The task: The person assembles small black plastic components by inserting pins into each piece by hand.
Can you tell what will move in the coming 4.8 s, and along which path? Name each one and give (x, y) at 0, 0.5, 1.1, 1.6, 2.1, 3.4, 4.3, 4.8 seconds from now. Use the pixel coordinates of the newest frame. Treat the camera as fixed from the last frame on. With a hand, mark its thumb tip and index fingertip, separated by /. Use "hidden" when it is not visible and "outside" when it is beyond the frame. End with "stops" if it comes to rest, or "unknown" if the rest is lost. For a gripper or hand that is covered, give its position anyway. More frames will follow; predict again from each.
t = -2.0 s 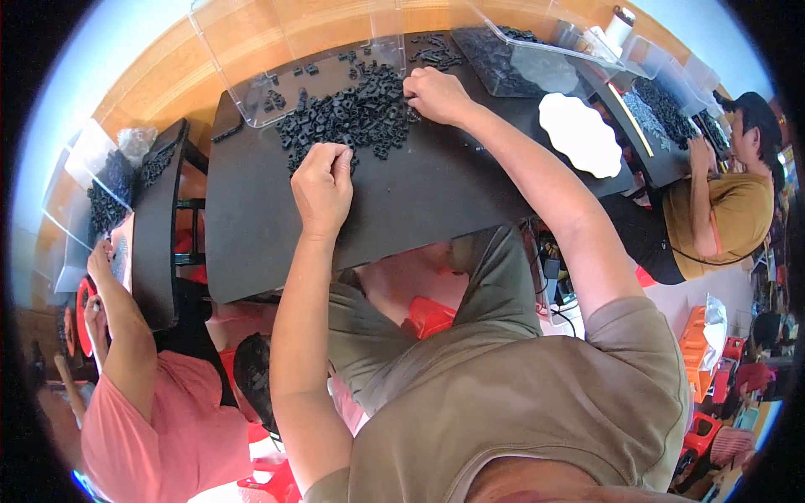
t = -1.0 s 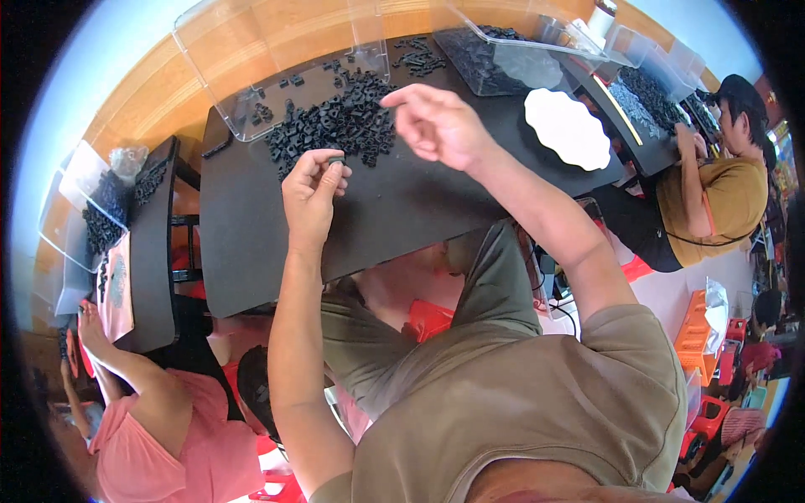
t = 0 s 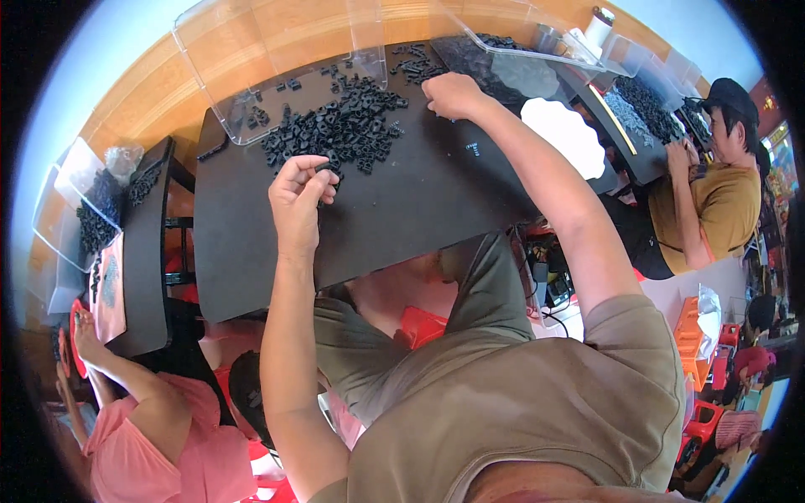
small black plastic component: (323, 167) (331, 166) (314, 157) (319, 162) (279, 159) (315, 176) (316, 182) hidden
left hand: (325, 173)/(327, 162) (330, 169)/(333, 166) (314, 161)/(316, 149) (319, 166)/(322, 155) (277, 165)/(280, 159) (311, 179)/(313, 171) (312, 186)/(313, 184) (305, 171)/(300, 159)
right hand: (434, 101)/(434, 96) (430, 66)/(423, 61) (399, 109)/(400, 107) (328, 157)/(330, 158) (311, 174)/(318, 171) (321, 159)/(331, 165) (316, 175)/(335, 175) (329, 141)/(324, 144)

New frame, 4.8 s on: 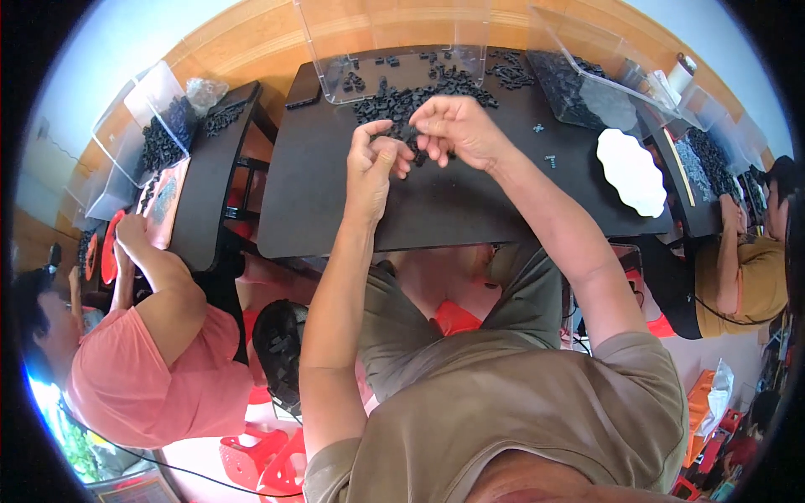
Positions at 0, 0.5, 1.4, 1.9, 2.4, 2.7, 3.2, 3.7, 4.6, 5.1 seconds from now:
small black plastic component: hidden hidden hidden (365, 134) (389, 141) (405, 146) (404, 148) (426, 159) (451, 165) (452, 164)
left hand: (394, 141)/(390, 129) (365, 139)/(366, 138) (412, 151)/(409, 134) (366, 140)/(363, 131) (389, 145)/(387, 133) (405, 151)/(405, 140) (403, 153)/(405, 145) (424, 162)/(425, 158) (447, 167)/(450, 161) (447, 166)/(449, 160)
right hand: (423, 118)/(416, 120) (593, 50)/(595, 41) (433, 135)/(437, 127) (404, 166)/(404, 160) (412, 152)/(413, 147) (414, 141)/(414, 139) (414, 153)/(416, 151) (494, 99)/(494, 99) (484, 128)/(487, 128) (478, 126)/(484, 125)

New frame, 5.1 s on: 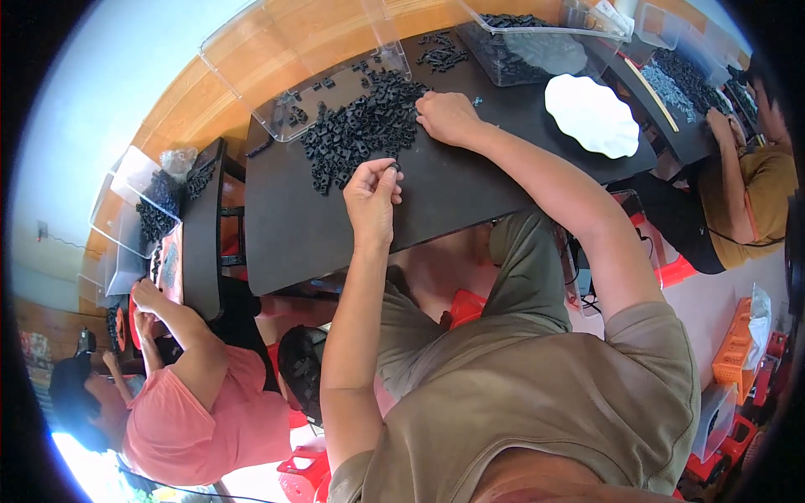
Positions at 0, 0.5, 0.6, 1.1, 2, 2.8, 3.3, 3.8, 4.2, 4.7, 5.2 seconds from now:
small black plastic component: (396, 166) (396, 167) (398, 167) (382, 165) (381, 172) (388, 163) (387, 163) (392, 168) (399, 154) (408, 137) hidden
left hand: (392, 169)/(393, 163) (393, 171)/(394, 164) (394, 171)/(395, 164) (380, 167)/(378, 162) (375, 173)/(374, 166) (378, 164)/(380, 160) (379, 164)/(381, 160) (384, 165)/(386, 163) (400, 161)/(399, 160) (389, 167)/(388, 158) (392, 164)/(393, 160)
right hand: (421, 119)/(428, 115) (422, 114)/(424, 113) (423, 115)/(424, 113) (405, 147)/(406, 145) (383, 167)/(386, 171) (393, 155)/(393, 157) (393, 155)/(392, 156) (396, 161)/(405, 162) (402, 159)/(408, 159) (419, 130)/(421, 127) (527, 8)/(526, 2)

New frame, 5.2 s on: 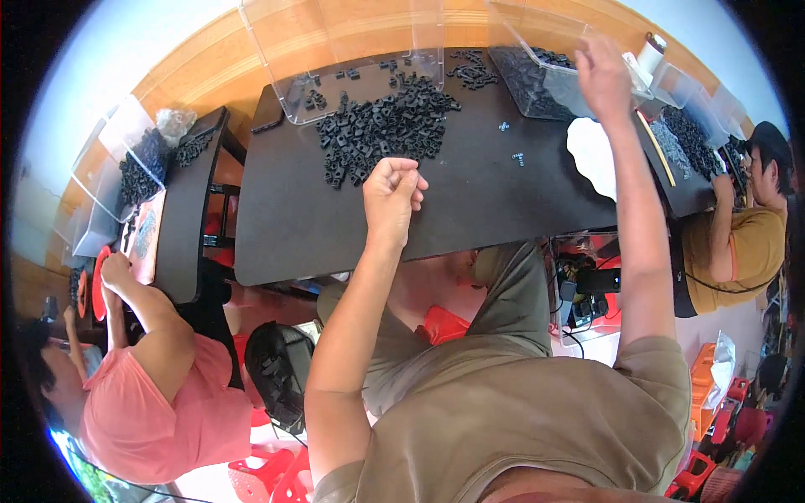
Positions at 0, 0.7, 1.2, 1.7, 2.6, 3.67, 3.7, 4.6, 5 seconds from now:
small black plastic component: hidden hidden (463, 136) (413, 164) (415, 165) (409, 161) (410, 161) (399, 159) (395, 159)
left hand: (416, 170)/(418, 166) (417, 173)/(418, 168) (417, 172)/(417, 167) (417, 172)/(413, 159) (419, 171)/(416, 165) (401, 162)/(407, 153) (401, 162)/(408, 153) (414, 164)/(418, 159) (392, 162)/(396, 152)
right hand: (580, 52)/(580, 46) (452, 122)/(452, 115) (470, 137)/(469, 131) (424, 172)/(422, 166) (443, 149)/(446, 147) (419, 151)/(422, 152) (419, 150)/(422, 151) (416, 148)/(426, 153) (443, 141)/(442, 135)

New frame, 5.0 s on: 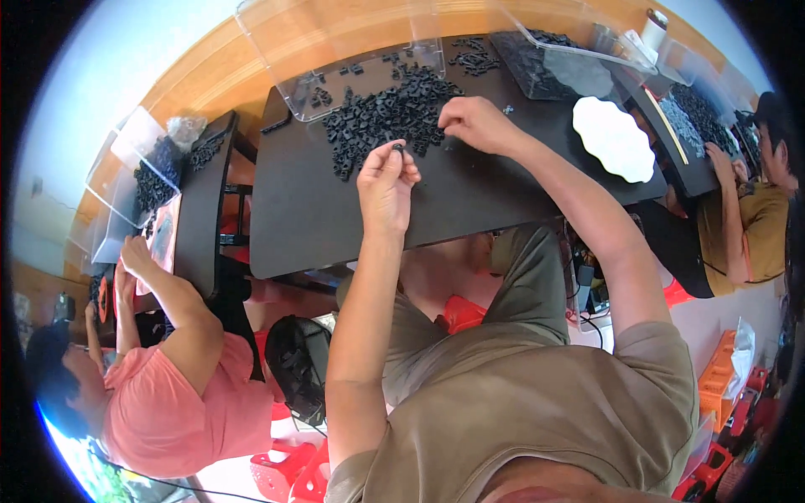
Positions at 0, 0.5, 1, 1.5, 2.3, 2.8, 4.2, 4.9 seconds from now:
small black plastic component: (399, 148) (405, 149) (413, 152) (420, 154) (423, 155) (424, 156) hidden hidden
left hand: (396, 151)/(400, 142) (400, 151)/(406, 142) (407, 153)/(416, 144) (411, 153)/(417, 150) (416, 157)/(415, 161) (419, 155)/(420, 157) unknown
right hand: (447, 128)/(445, 123) (441, 140)/(444, 134) (430, 141)/(424, 146) (424, 138)/(431, 145) (421, 154)/(436, 159) (427, 140)/(432, 150) (484, 90)/(482, 88) (469, 104)/(469, 99)

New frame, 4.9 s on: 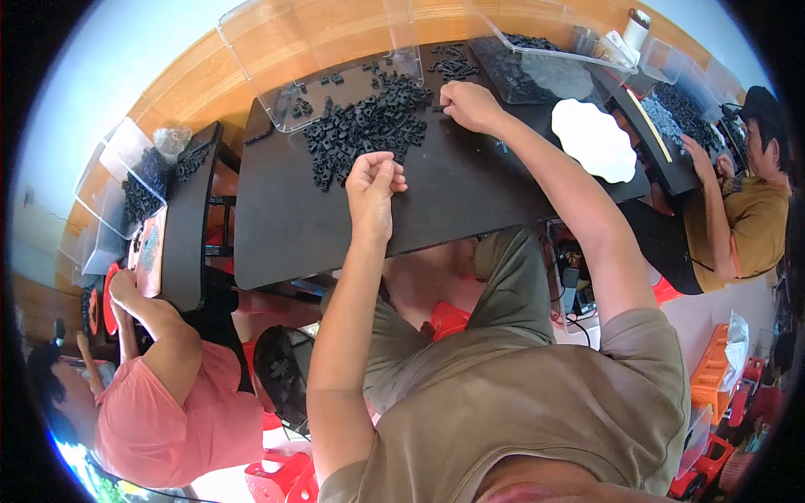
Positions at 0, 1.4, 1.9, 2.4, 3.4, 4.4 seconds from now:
small black plastic component: hidden (399, 164) (400, 163) (395, 155) (370, 154) (384, 156)
small gray metal pin: hidden (476, 118) (474, 119) (410, 148) hidden hidden
left hand: (389, 161)/(391, 156) (403, 168)/(400, 162) (399, 164)/(397, 161) (391, 162)/(393, 153) (363, 160)/(364, 156) (375, 158)/(381, 151)
right hand: (448, 110)/(448, 106) (488, 116)/(489, 112) (472, 113)/(474, 112) (416, 143)/(415, 145) (418, 125)/(423, 126) (403, 145)/(407, 145)

